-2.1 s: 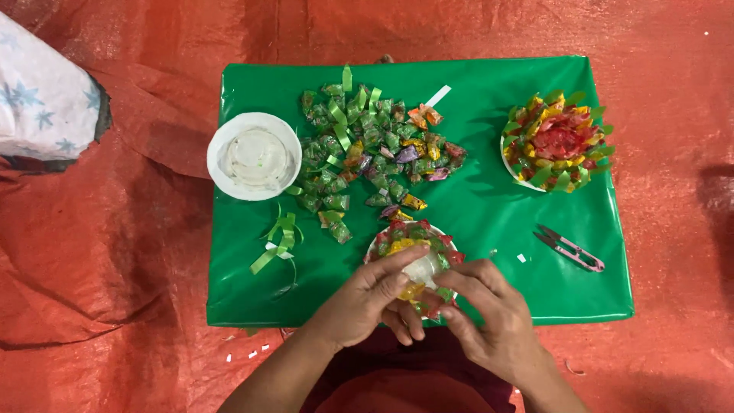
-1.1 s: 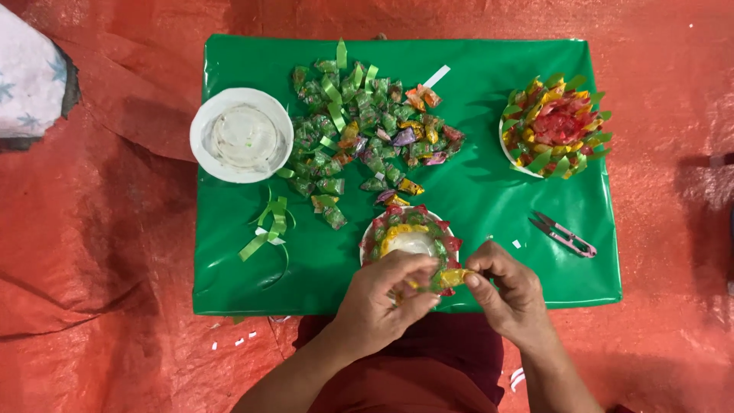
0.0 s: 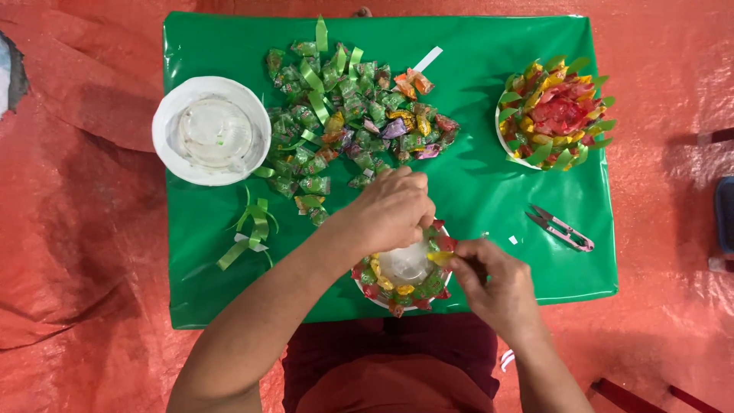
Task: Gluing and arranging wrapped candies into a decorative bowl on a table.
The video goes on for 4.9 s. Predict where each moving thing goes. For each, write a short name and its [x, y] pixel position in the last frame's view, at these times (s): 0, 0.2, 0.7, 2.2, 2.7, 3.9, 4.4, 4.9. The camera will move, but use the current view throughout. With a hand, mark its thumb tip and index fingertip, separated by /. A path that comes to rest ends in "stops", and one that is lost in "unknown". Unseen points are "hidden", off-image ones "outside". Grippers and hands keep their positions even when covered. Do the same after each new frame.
yellow wrapped candy: [440, 258] [427, 246] [428, 232] [424, 236] [424, 235] hidden hidden hidden
left hand: [415, 225]/[418, 231] [414, 228]/[416, 228] [417, 221]/[416, 221] [395, 220]/[384, 230] [398, 218]/[384, 225] [333, 282]/[333, 276] stops
right hand: [451, 262]/[455, 258] [437, 253]/[442, 247] [433, 243]/[438, 241] [432, 244]/[438, 242] [432, 244]/[437, 242] [384, 125]/[383, 102] [354, 115]/[343, 113] [337, 131]/[338, 116]

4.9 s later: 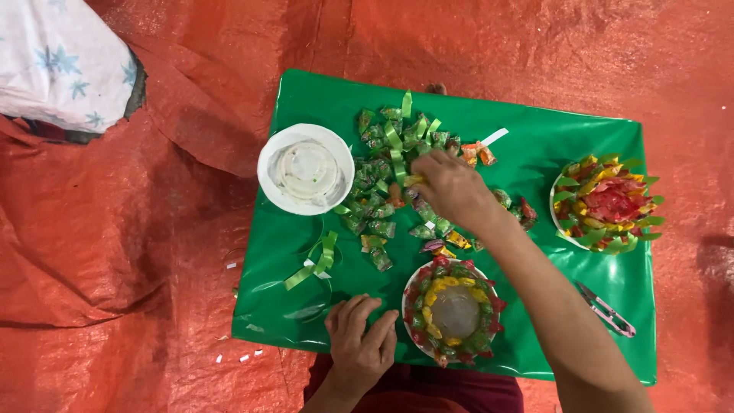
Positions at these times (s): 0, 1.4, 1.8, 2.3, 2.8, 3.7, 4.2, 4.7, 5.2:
yellow wrapped candy: [413, 180] [562, 358] [518, 350] [514, 315] [484, 307] [478, 297] [483, 297] hidden hidden
left hand: [392, 319]/[395, 314] [408, 318]/[411, 308] [403, 294]/[395, 265] [405, 354]/[391, 313] [467, 297]/[472, 287] [464, 290]/[456, 289] [467, 292]/[463, 286] [426, 311]/[426, 295] [370, 336]/[374, 325]
right hand: [413, 186]/[418, 175] [577, 368]/[572, 359] [529, 356]/[519, 350] [525, 320]/[517, 312] [484, 314]/[490, 306] [483, 305]/[490, 299] [485, 310]/[493, 294] outside/[681, 390] [525, 215]/[513, 204]

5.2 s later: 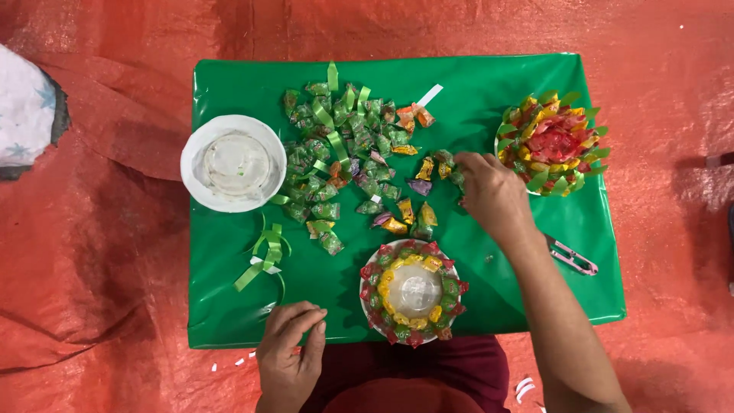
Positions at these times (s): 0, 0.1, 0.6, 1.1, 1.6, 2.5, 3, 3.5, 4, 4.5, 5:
yellow wrapped candy: [428, 213] [428, 213] [436, 239] [444, 262] [499, 303] [452, 281] [423, 270] stops
left hand: [320, 324]/[323, 311] [321, 322]/[324, 310] [328, 317]/[332, 309] [446, 267]/[450, 244] [393, 231]/[390, 224] [365, 283]/[359, 254] [412, 268]/[408, 252] [412, 265]/[410, 255] [414, 264]/[415, 249] [414, 264]/[413, 249] [403, 262]/[403, 240]
right hand: [464, 172]/[452, 162] [462, 176]/[457, 170] [434, 206]/[424, 192] [451, 267]/[447, 247] [513, 298]/[507, 298] [468, 274]/[466, 275] [436, 268]/[437, 267] [429, 269]/[432, 265] [432, 264]/[434, 262] [430, 261]/[432, 261] [441, 269]/[442, 256]

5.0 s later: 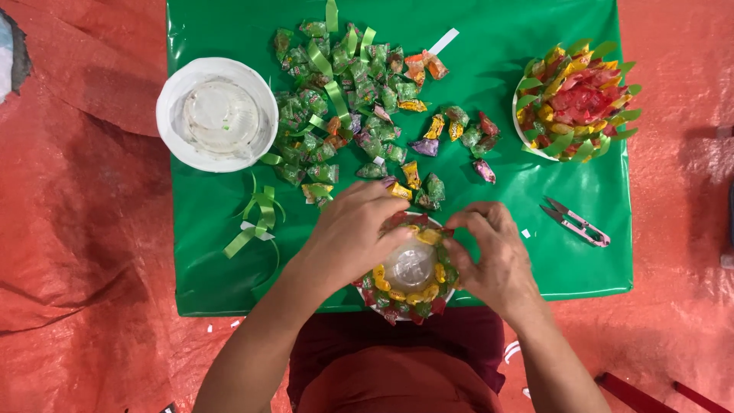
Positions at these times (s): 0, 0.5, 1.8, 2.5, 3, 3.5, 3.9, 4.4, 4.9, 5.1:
yellow wrapped candy: hidden hidden hidden [316, 165] [345, 197] [390, 247] [503, 242] [467, 257] [444, 249] [440, 248]
left hand: [407, 232]/[408, 208] [313, 280]/[314, 262] [325, 274]/[326, 262] [329, 274]/[328, 261] [326, 274]/[327, 263] [372, 272]/[371, 234] [428, 257]/[436, 240] [428, 240]/[427, 236] stops
right hand: [447, 239]/[449, 226] [433, 171]/[424, 163] [356, 175]/[314, 181] [353, 152]/[333, 135] [322, 167]/[321, 159] [409, 244]/[397, 232] [515, 246]/[511, 233] [474, 260]/[471, 249] [443, 254]/[443, 243] [442, 253]/[444, 245]

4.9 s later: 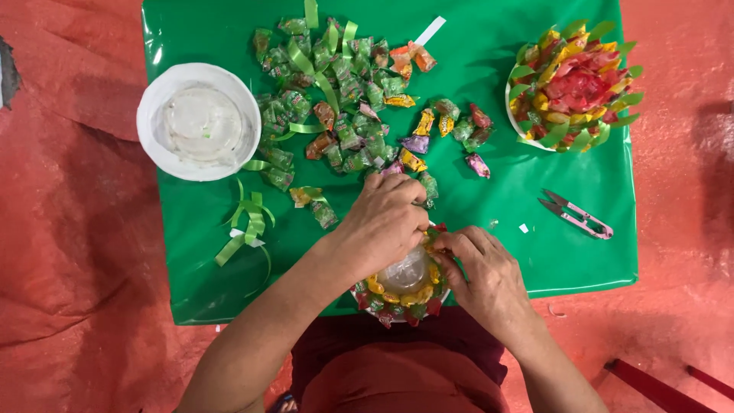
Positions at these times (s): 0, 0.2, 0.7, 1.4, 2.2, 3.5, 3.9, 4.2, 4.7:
left hand: [421, 234]/[419, 233] [422, 235]/[420, 232] [422, 232]/[420, 231] [415, 240]/[421, 230] [387, 260]/[394, 253] [425, 239]/[421, 234] [348, 260]/[347, 235] [334, 289]/[326, 251] [326, 295]/[323, 263]
right hand: [433, 254]/[434, 243] [433, 253]/[435, 244] [437, 250]/[438, 247] [476, 256]/[471, 242] [440, 259]/[449, 252] [435, 258]/[447, 252] [484, 295]/[482, 273] [480, 311]/[488, 263] [493, 274]/[490, 235]

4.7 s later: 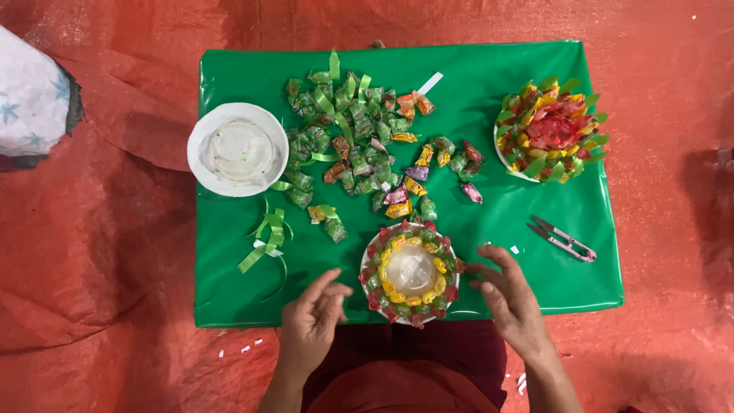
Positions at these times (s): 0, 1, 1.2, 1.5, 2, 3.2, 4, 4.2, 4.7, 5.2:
orange wrapped candy: [335, 172] [335, 172] [335, 172] [335, 172] hidden [372, 259] [413, 260] [440, 263] [497, 269] [487, 289]
left hand: [338, 296]/[336, 269] [323, 290]/[306, 265] [324, 289]/[308, 264] [323, 281]/[317, 258] [339, 179]/[341, 164] [366, 251]/[376, 227] [408, 253]/[415, 222] [433, 263]/[448, 226] [353, 244]/[357, 235] [353, 252]/[353, 236]
right hand: [487, 283]/[485, 249] [497, 254]/[485, 244] [497, 255]/[484, 245] [497, 256]/[485, 247] [492, 254]/[482, 243] [513, 261]/[501, 259] [486, 271]/[472, 265] [446, 274]/[446, 259] [510, 269]/[501, 268] [496, 285]/[490, 284]

